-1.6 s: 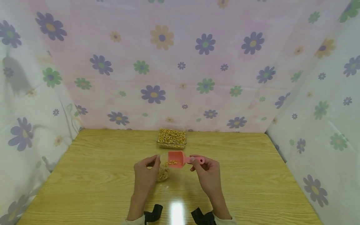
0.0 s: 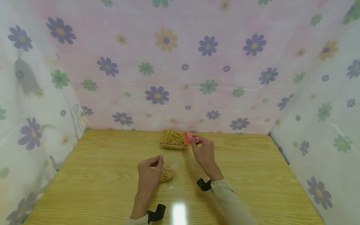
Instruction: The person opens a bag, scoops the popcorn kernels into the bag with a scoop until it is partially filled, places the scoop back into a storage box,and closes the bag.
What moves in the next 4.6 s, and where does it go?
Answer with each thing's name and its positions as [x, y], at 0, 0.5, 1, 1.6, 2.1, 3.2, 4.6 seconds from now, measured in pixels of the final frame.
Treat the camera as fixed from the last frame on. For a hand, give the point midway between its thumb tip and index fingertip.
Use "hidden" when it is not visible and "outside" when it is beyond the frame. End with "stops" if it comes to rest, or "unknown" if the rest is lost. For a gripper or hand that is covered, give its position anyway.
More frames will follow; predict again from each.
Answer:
pink plastic scoop: [190, 139] [186, 136] [186, 138] [185, 139] [183, 139] [182, 149] [186, 161]
right hand: [187, 141] [187, 136] [189, 136] [191, 139] [192, 141] [192, 153] [196, 163]

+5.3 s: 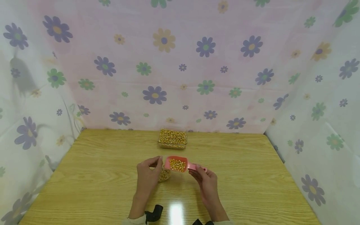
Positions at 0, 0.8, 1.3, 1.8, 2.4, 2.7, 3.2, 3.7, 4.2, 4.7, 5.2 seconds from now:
pink plastic scoop: [182, 165] [182, 165] [181, 164] [181, 165] [180, 167] [183, 159] [190, 139] [187, 137] [182, 137] [180, 137] [180, 136]
right hand: [191, 165] [189, 163] [187, 163] [186, 164] [179, 169] [183, 161] [190, 142] [187, 141] [185, 140] [183, 137] [185, 136]

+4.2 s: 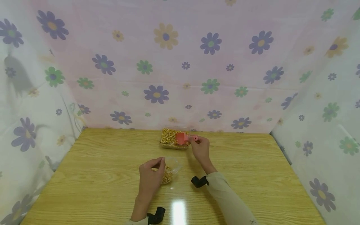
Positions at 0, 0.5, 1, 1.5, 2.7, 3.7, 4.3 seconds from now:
pink plastic scoop: [185, 138] [183, 138] [182, 137] [184, 137] [183, 159] [183, 161] [184, 162]
right hand: [188, 141] [186, 137] [188, 137] [193, 139] [193, 161] stops

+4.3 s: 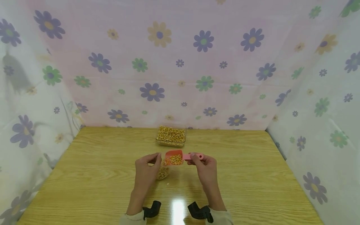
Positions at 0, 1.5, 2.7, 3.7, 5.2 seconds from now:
pink plastic scoop: [179, 157] [180, 158] [186, 135] [178, 136] [175, 138]
right hand: [186, 154] [180, 162] [188, 134] [179, 135] [184, 140]

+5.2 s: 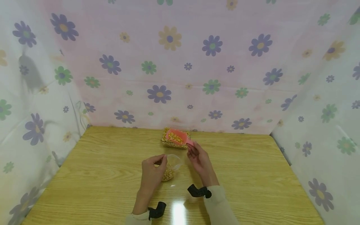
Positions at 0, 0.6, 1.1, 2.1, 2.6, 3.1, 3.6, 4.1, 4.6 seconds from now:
pink plastic scoop: [181, 139] [182, 149] [181, 159] [182, 161] stops
right hand: [190, 142] [194, 152] [193, 161] [191, 158] [190, 158] [189, 159] [188, 160] [187, 160] [185, 160]

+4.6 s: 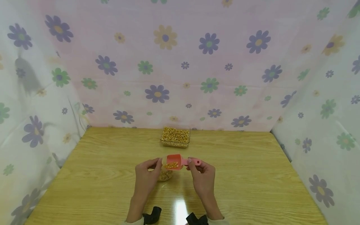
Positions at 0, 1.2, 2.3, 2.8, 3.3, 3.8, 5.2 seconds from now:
pink plastic scoop: [179, 162] [194, 150] [187, 136] [185, 137] [184, 137] [185, 134] [188, 150]
right hand: [184, 160] [195, 148] [187, 137] [188, 136] [189, 136] [192, 136] [198, 153]

